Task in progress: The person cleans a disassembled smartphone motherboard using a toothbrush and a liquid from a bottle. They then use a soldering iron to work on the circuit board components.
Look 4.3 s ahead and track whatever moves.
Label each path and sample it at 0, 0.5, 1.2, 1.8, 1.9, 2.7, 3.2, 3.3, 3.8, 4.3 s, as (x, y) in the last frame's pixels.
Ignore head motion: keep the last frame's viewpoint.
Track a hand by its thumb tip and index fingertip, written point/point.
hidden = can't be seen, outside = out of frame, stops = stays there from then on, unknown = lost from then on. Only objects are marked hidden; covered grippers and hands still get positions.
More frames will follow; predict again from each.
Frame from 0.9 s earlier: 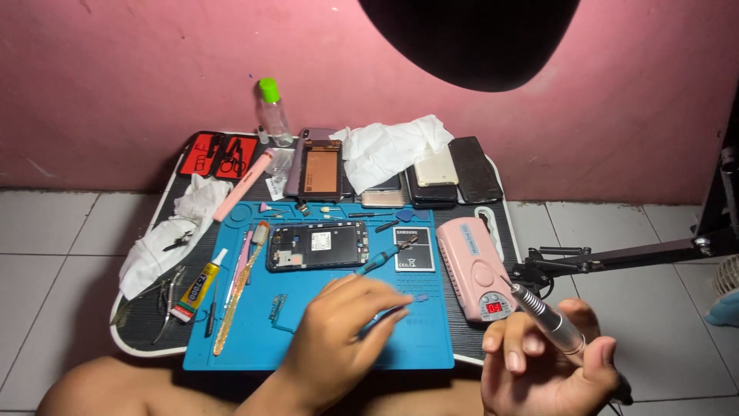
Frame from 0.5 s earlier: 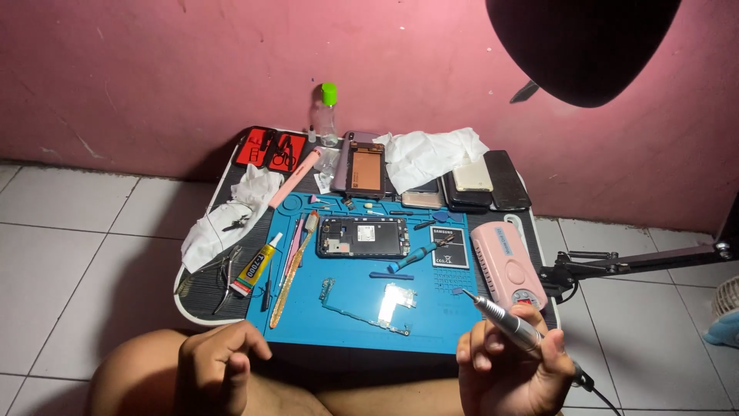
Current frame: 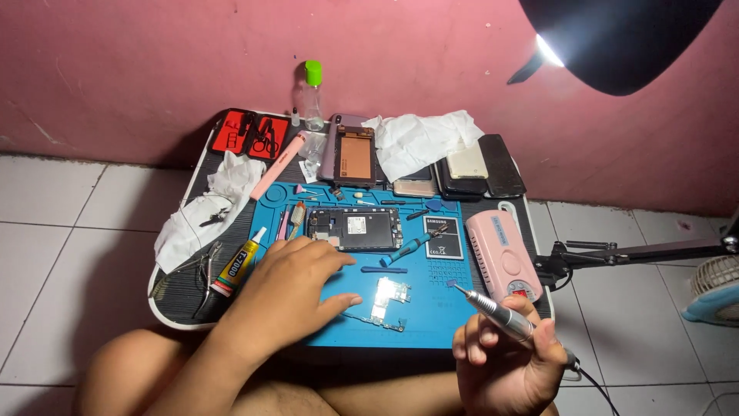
silver rotary grinder pen: (514, 325) (481, 311) (476, 321) (485, 328) (485, 327) (481, 326) (488, 324) (489, 324) (491, 328) (467, 323)
smartphone motherboard: (379, 305) (384, 288) (380, 288) (376, 287) (380, 289) (366, 296) (377, 301) (381, 302) (394, 306) (373, 292)
left hand: (359, 301)/(354, 267) (380, 324)/(376, 297) (364, 304)/(358, 304) (388, 308)/(368, 285) (392, 304)/(374, 279) (283, 275)/(305, 269) (350, 328)/(366, 308) (358, 332)/(370, 307) (373, 334)/(393, 302) (366, 322)/(370, 284)
right hand: (548, 324)/(505, 308) (482, 314)/(460, 289) (448, 313)/(446, 304) (443, 317)/(448, 305) (442, 310)/(442, 297) (435, 312)/(439, 300) (442, 308)/(446, 299) (444, 308)/(447, 300) (442, 312)/(445, 305) (428, 312)/(429, 300)

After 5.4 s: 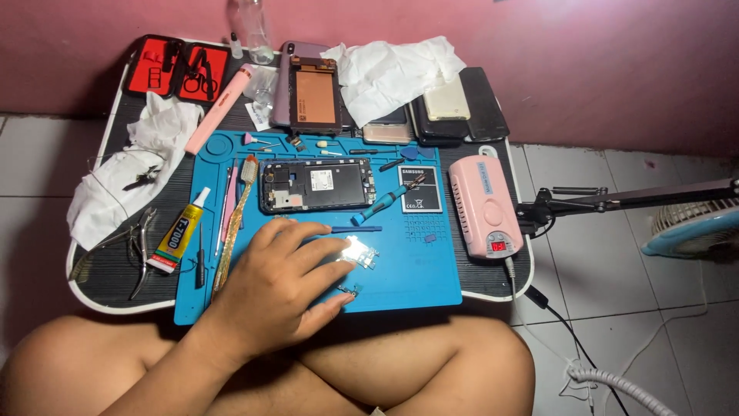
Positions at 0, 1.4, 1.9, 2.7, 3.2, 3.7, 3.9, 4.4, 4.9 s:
left hand: (351, 296)/(349, 266) (360, 304)/(363, 254) (361, 300)/(360, 251) stops
right hand: (715, 370)/(685, 344) (408, 265)/(410, 257) (408, 270)/(408, 266) (401, 270)/(402, 266) stops

